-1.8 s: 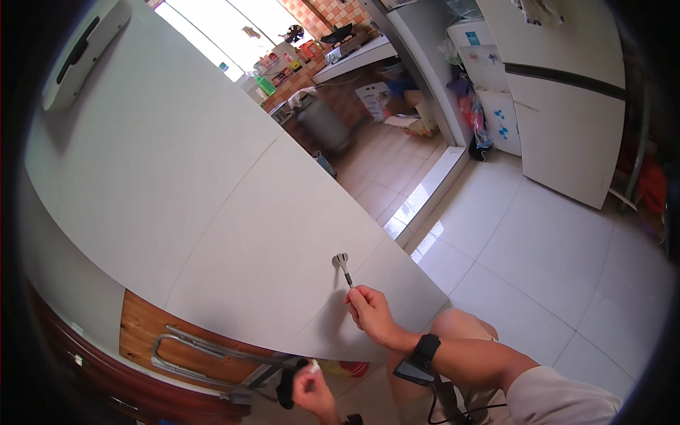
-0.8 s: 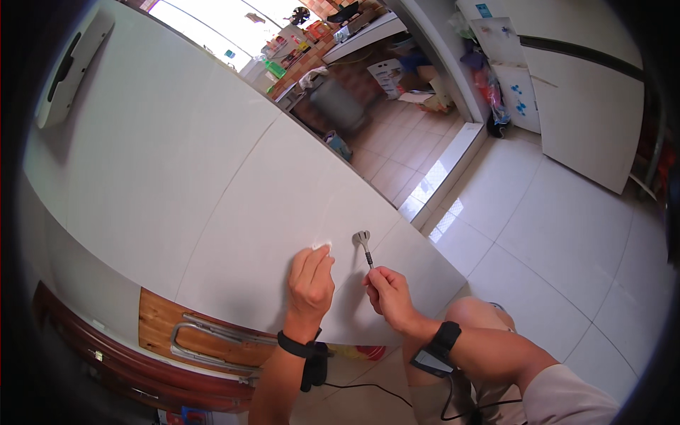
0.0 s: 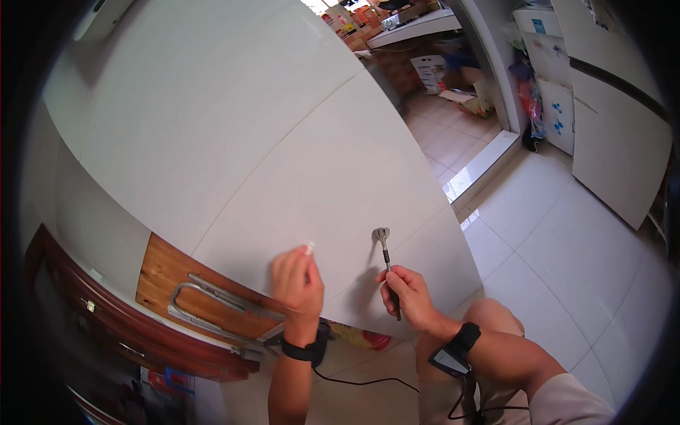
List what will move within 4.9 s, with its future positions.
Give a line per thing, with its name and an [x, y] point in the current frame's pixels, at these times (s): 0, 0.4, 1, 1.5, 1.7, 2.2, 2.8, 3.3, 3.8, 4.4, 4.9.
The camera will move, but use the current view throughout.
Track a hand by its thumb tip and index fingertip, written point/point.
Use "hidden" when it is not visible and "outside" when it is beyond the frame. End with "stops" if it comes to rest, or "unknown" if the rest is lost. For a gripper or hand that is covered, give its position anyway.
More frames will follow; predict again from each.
small metal tapping hammer: [387, 258] [364, 291] [271, 295] [292, 245] [343, 241] [385, 254] [399, 225] [412, 218] [359, 229] [323, 263] [301, 299]
white chalk piece: [309, 249] [342, 366] [339, 411] [346, 399] [347, 400] [328, 374] [325, 167] [384, 236] [362, 370] [366, 401] [373, 403]
left hand: [305, 258]/[307, 256] [343, 368]/[341, 368] [341, 408]/[338, 409] [346, 398]/[345, 398] [348, 397]/[347, 399] [331, 374]/[328, 375] [320, 178]/[320, 173] [377, 249]/[383, 244] [362, 374]/[363, 372] [368, 404]/[367, 404] [374, 405]/[371, 403]
right hand: [389, 272]/[379, 283] [368, 303]/[365, 315] [278, 306]/[281, 319] [299, 263]/[295, 278] [338, 256]/[331, 271] [382, 264]/[375, 278] [400, 238]/[392, 255] [412, 235]/[400, 248] [362, 259]/[354, 269] [329, 274]/[321, 282] [304, 308]/[302, 312]

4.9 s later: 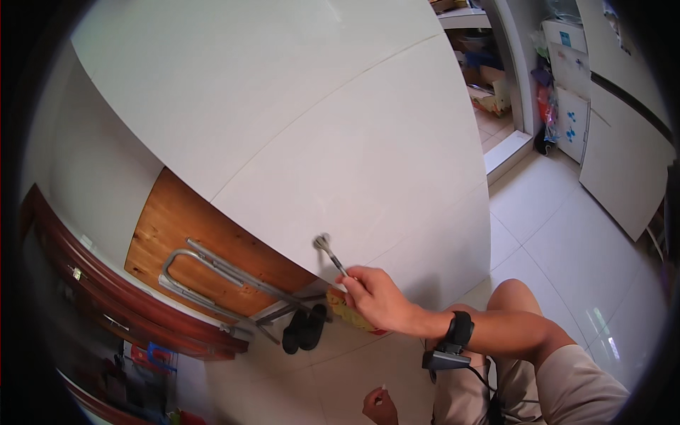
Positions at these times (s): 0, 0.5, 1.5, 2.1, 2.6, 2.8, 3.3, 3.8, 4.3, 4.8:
small metal tapping hammer: [337, 262] [323, 269] [447, 163] [445, 209] [450, 205] [431, 220] [409, 231] [387, 267] [347, 268] [431, 201]
white chalk piece: [382, 389] [385, 391] [372, 362] [424, 168] [401, 217] [356, 286] [374, 402] [386, 377] [382, 387] [372, 366]
left hand: [384, 390]/[381, 389] [386, 393]/[384, 392] [373, 367]/[372, 367] [415, 179]/[424, 171] [390, 231]/[401, 220] [354, 294]/[357, 292] [377, 401]/[370, 398] [389, 377]/[385, 375] [386, 387]/[381, 386] [376, 367]/[372, 365]
right hand: [341, 272]/[334, 279] [330, 280]/[328, 293] [442, 179]/[430, 184] [442, 223]/[431, 234] [448, 219]/[439, 229] [430, 233]/[423, 246] [407, 244]/[401, 258] [386, 274]/[382, 284] [352, 279]/[352, 291] [431, 213]/[420, 229]

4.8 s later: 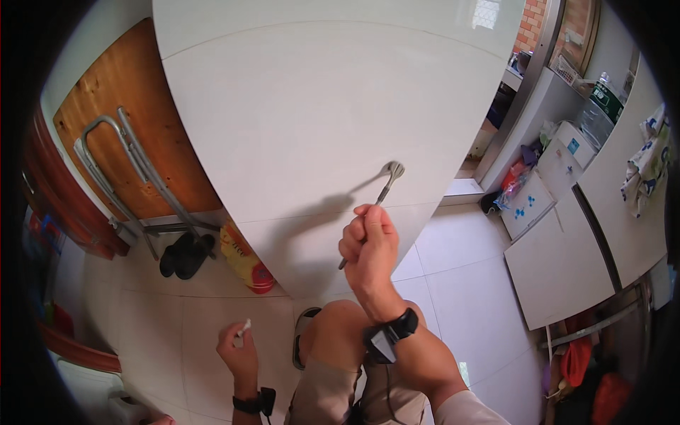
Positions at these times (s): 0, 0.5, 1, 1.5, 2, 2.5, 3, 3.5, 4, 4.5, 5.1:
small metal tapping hammer: [384, 193] [401, 206] [347, 221] [291, 246] [392, 204] [405, 205] [331, 222] [301, 239] [409, 206] [382, 205] [352, 237]
white chalk piece: [244, 327] [245, 171] [262, 303] [246, 346] [251, 293] [269, 201] [246, 284] [238, 329] [219, 207] [260, 274] [243, 339]
left hand: [248, 330]/[244, 326] [244, 179]/[243, 174] [260, 309]/[259, 307] [246, 349]/[245, 348] [250, 300]/[247, 297] [266, 208]/[268, 206] [249, 353]/[247, 350] [241, 331]/[237, 325] [225, 210]/[219, 201] [258, 277]/[260, 275] [244, 344]/[245, 344]
right hand: [376, 204]/[358, 214] [394, 213]/[375, 218] [341, 233]/[325, 240] [288, 257]/[278, 266] [387, 211]/[368, 219] [398, 210]/[381, 214] [323, 233]/[311, 245] [301, 240]/[289, 253] [404, 208]/[386, 212] [374, 211]/[355, 220] [347, 240]/[332, 249]

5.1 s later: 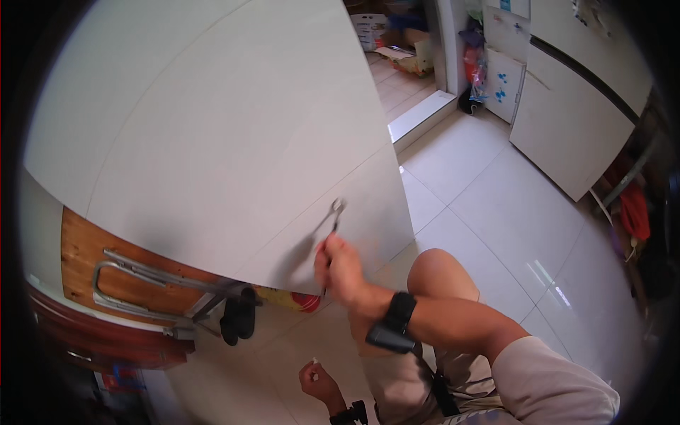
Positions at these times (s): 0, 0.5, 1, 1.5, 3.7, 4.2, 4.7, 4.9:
small metal tapping hammer: [335, 226] [328, 231] [332, 224] [307, 266] [314, 248] [344, 201] [370, 193] [326, 240]
white chalk piece: [314, 362] [268, 299] hidden hidden hidden [305, 370] [292, 340] [266, 287]
left hand: [318, 366]/[318, 365] [272, 304]/[273, 308] [303, 273]/[302, 274] [337, 342]/[334, 342] [292, 279]/[287, 284] [308, 373]/[309, 374] [294, 345]/[296, 349] [271, 292]/[275, 299]
right hand: [332, 232]/[323, 248] [328, 230]/[319, 246] [328, 228]/[318, 245] [305, 270]/[298, 287] [313, 244]/[305, 259] [332, 215]/[324, 229] [357, 201]/[347, 214] [323, 239]/[315, 255]

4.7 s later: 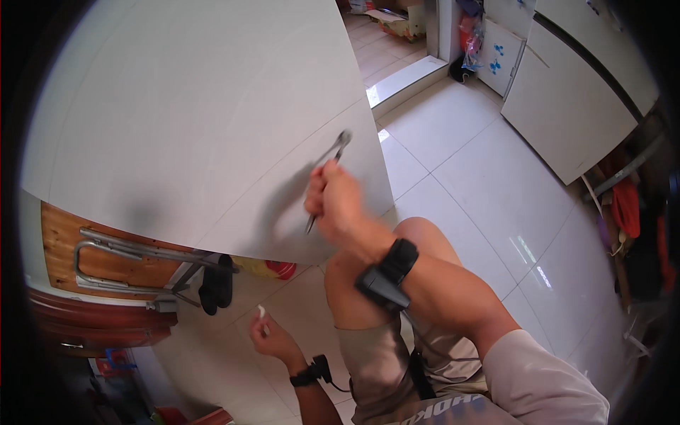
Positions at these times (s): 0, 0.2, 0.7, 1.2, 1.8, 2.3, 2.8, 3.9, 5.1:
small metal tapping hammer: [338, 155] [290, 206] [280, 231] [254, 251] [310, 181] [305, 202] [284, 186] [304, 238] [321, 213]
white chalk piece: [261, 312] [230, 257] [279, 315] [313, 347] [246, 239] [317, 318] [282, 347] hidden hidden
left hand: [264, 317]/[266, 321] [236, 262]/[240, 270] [303, 302]/[301, 299] [315, 349]/[313, 351] [252, 245]/[253, 251] [318, 319]/[318, 319] [286, 349]/[286, 353] [234, 246]/[233, 251] [285, 251]/[287, 249]
right hand: [323, 163]/[312, 178] [286, 205]/[277, 223] [277, 234]/[270, 252] [255, 252]/[250, 270] [311, 178]/[304, 185] [307, 200]/[300, 222] [300, 200]/[292, 209] [313, 232]/[305, 231] [347, 212]/[336, 207]

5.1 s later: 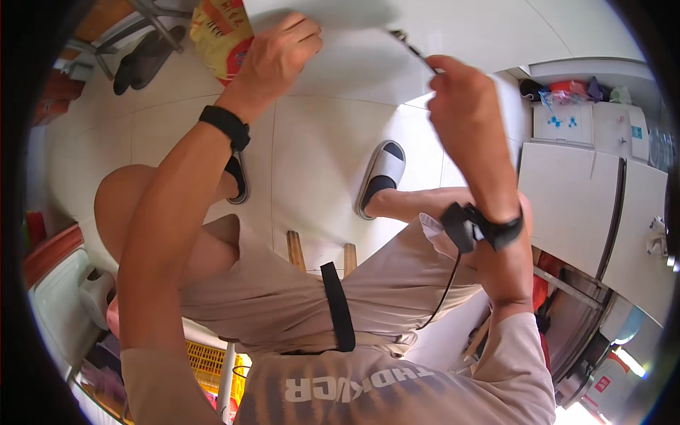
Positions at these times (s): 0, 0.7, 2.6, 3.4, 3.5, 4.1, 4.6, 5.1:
small metal tapping hammer: [418, 53] [447, 75] [482, 36] [452, 43] [475, 37] [522, 74] [524, 74] [459, 49]
left hand: [308, 45]/[317, 44] [325, 52]/[331, 54] outside outside outside outside outside/[325, 1] outside
right hand: [451, 87]/[439, 68] [472, 91]/[466, 90] [504, 78]/[491, 58] [476, 101]/[468, 67] [489, 104]/[486, 67] [535, 115]/[528, 98] [531, 108]/[522, 93] [469, 88]/[468, 67]

